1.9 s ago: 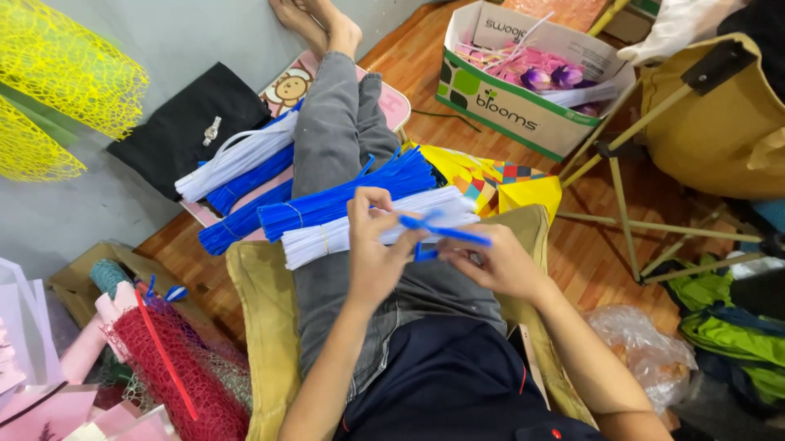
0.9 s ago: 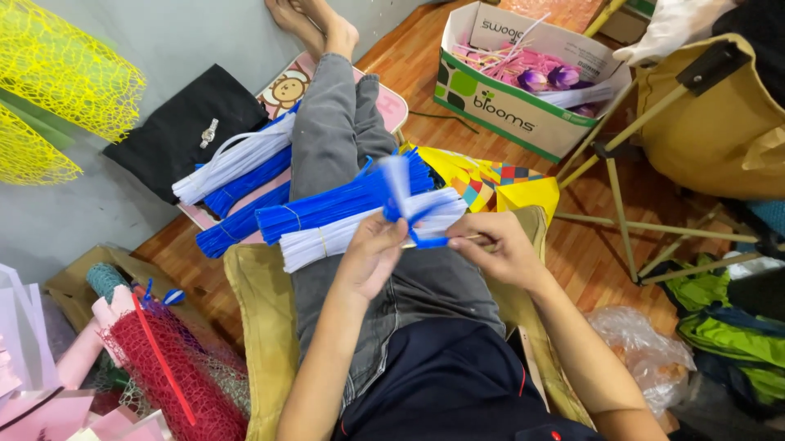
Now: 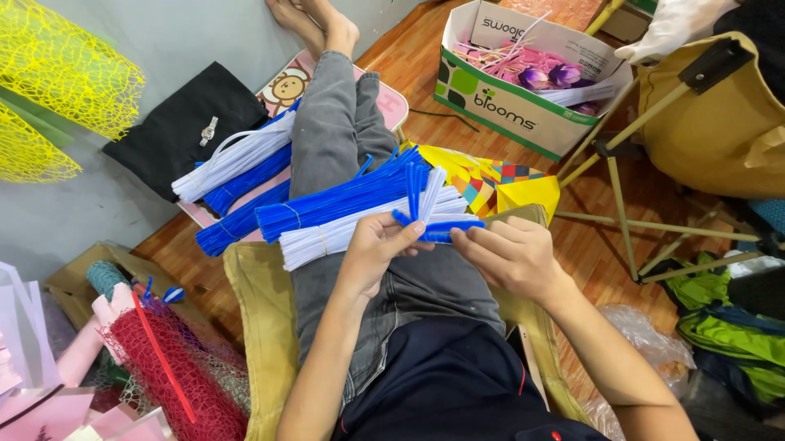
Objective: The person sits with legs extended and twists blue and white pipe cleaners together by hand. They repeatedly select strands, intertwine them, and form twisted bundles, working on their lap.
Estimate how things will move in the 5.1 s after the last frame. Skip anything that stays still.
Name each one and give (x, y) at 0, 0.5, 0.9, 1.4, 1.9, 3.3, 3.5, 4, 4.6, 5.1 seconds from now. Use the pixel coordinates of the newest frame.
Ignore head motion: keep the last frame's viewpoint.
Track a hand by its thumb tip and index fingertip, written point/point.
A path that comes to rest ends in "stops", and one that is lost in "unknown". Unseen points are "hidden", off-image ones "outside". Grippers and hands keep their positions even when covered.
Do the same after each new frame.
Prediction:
blue and white twisted pipe cleaner bunch: (424, 217) (433, 217) (427, 215) (373, 184) (418, 206) (374, 191) (379, 191) (396, 197) (408, 200) (417, 206)
thin wooden stick: (451, 239) (464, 238) (468, 229) (429, 291) stops
left hand: (428, 222)/(418, 229) (437, 226)/(433, 238) (428, 225)/(424, 238) (380, 198)/(379, 204) (419, 217)/(412, 221) (377, 197)/(378, 207) (385, 198)/(388, 208) (398, 203)/(393, 216) (407, 207)/(406, 224) (416, 210)/(411, 224)
right hand: (466, 252)/(453, 240) (473, 237)/(469, 231) (469, 229)/(479, 232) (438, 295)/(443, 297) (449, 228)/(447, 218) (452, 230)/(454, 237) (469, 216)/(470, 225) (468, 211)/(475, 206) (528, 193)/(536, 201) (512, 186)/(516, 187)

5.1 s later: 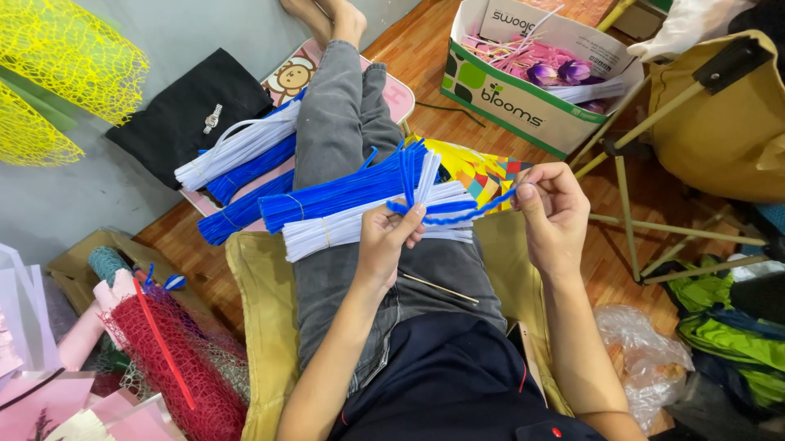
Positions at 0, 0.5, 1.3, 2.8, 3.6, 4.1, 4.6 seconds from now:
blue and white twisted pipe cleaner bunch: (424, 200) (428, 199) (401, 186) (463, 235) (442, 229) (450, 231) (405, 187)
left hand: (424, 204)/(418, 218) (431, 205)/(427, 221) (396, 201)/(390, 190) (452, 236)/(446, 242) (424, 222)/(418, 227) (436, 224)/(424, 229) (398, 198)/(398, 192)
right hand: (523, 182)/(526, 183) (552, 192)/(548, 202) (498, 201)/(493, 199) (476, 222)/(486, 215) (538, 203)/(542, 209) (545, 201)/(552, 208) (466, 240)/(464, 184)

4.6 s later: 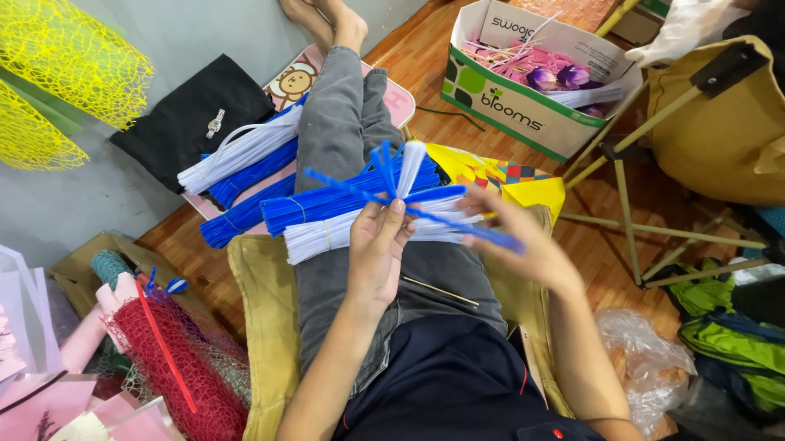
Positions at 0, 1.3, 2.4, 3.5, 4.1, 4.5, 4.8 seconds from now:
blue and white twisted pipe cleaner bunch: (406, 191) (476, 230) (481, 229) (472, 241) (487, 238) stops
left hand: (400, 201)/(399, 195) (467, 232)/(463, 238) (478, 241)/(466, 245) (465, 265)/(463, 282) (474, 246)/(476, 251) (478, 248)/(474, 263) (476, 247)/(472, 266)
right hand: (467, 243)/(465, 188) (460, 220)/(434, 236) (464, 212)/(429, 198) (433, 239)/(411, 236) (469, 227)/(423, 226) (484, 219)/(435, 207) (494, 216)/(438, 209)

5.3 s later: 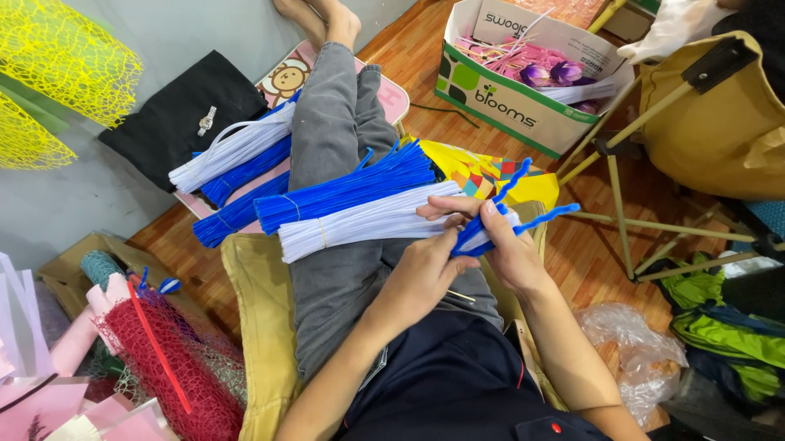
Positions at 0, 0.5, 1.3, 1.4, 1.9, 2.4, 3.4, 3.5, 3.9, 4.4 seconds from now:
blue and white twisted pipe cleaner bunch: (486, 229) (498, 228) (480, 216) (479, 216) (468, 220) (495, 233) (498, 228) (495, 226) (470, 226) (482, 226)
left hand: (481, 254)/(464, 246) (479, 254)/(467, 241) (454, 220)/(460, 223) (452, 219)/(459, 219) (443, 217)/(451, 214) (469, 249)/(467, 253) (478, 238)/(478, 234) (470, 231)/(472, 225) (448, 220)/(452, 214) (461, 227)/(461, 231)
right hand: (487, 202)/(431, 197) (511, 199)/(452, 188) (501, 216)/(459, 166) (500, 217)/(461, 166) (476, 220)/(431, 184) (489, 221)/(437, 212) (512, 207)/(457, 181) (508, 216)/(456, 171) (489, 219)/(447, 173) (482, 244)/(451, 167)

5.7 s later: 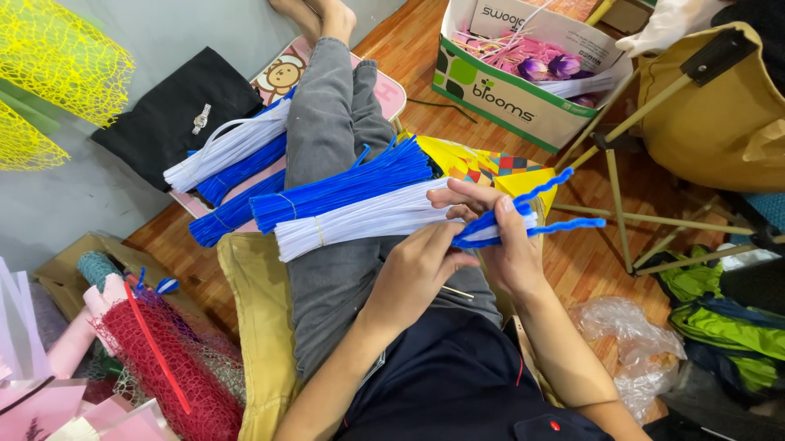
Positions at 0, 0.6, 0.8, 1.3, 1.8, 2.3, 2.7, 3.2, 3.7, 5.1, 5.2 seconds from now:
blue and white twisted pipe cleaner bunch: (494, 225) (483, 228) (453, 231) (434, 229) (431, 233) (430, 229) (423, 228) (427, 229) (428, 229) stops
left hand: (480, 250)/(467, 233) (483, 252)/(477, 209) (445, 221)/(454, 216) (433, 216)/(433, 209) (440, 220)/(441, 211) (441, 223)/(439, 214) (438, 221)/(433, 212) (442, 221)/(437, 211) (443, 222)/(438, 216) (449, 225)/(443, 215) (448, 227)/(442, 216)
right hand: (507, 202)/(453, 177) (513, 210)/(461, 179) (463, 217)/(427, 211) (465, 226)/(458, 214) (463, 224)/(458, 222) (455, 227)/(455, 217) (445, 232)/(447, 223) (450, 234)/(455, 224) (451, 238)/(457, 228) (452, 232)/(453, 219) (457, 228)/(456, 218)

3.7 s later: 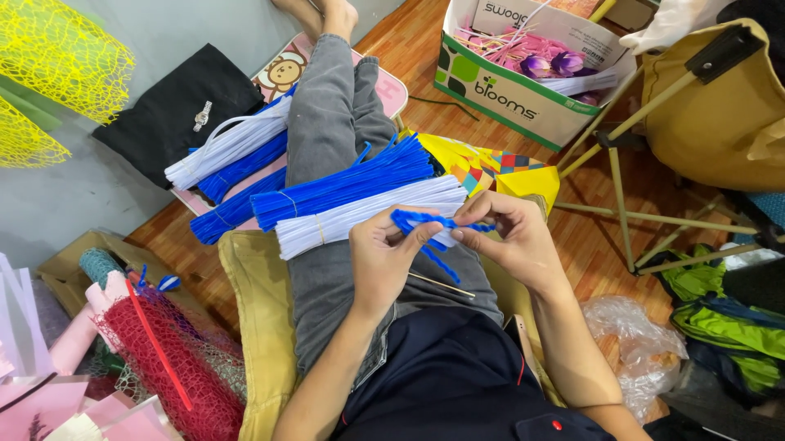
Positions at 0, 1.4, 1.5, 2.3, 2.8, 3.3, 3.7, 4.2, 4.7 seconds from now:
left hand: (443, 221)/(439, 215) (450, 224)/(444, 214) (448, 226)/(443, 215) (442, 219)/(433, 211) (427, 205)/(417, 199) (431, 209)/(423, 203) (448, 215)/(446, 209) (456, 218)/(442, 225) (452, 222)/(443, 230)
right hand: (452, 237)/(458, 227) (453, 231)/(453, 218) (457, 227)/(457, 217) (449, 224)/(450, 217) (432, 243)/(435, 208) (447, 233)/(447, 212) (449, 235)/(450, 217) (460, 220)/(454, 210) (460, 223)/(456, 219)

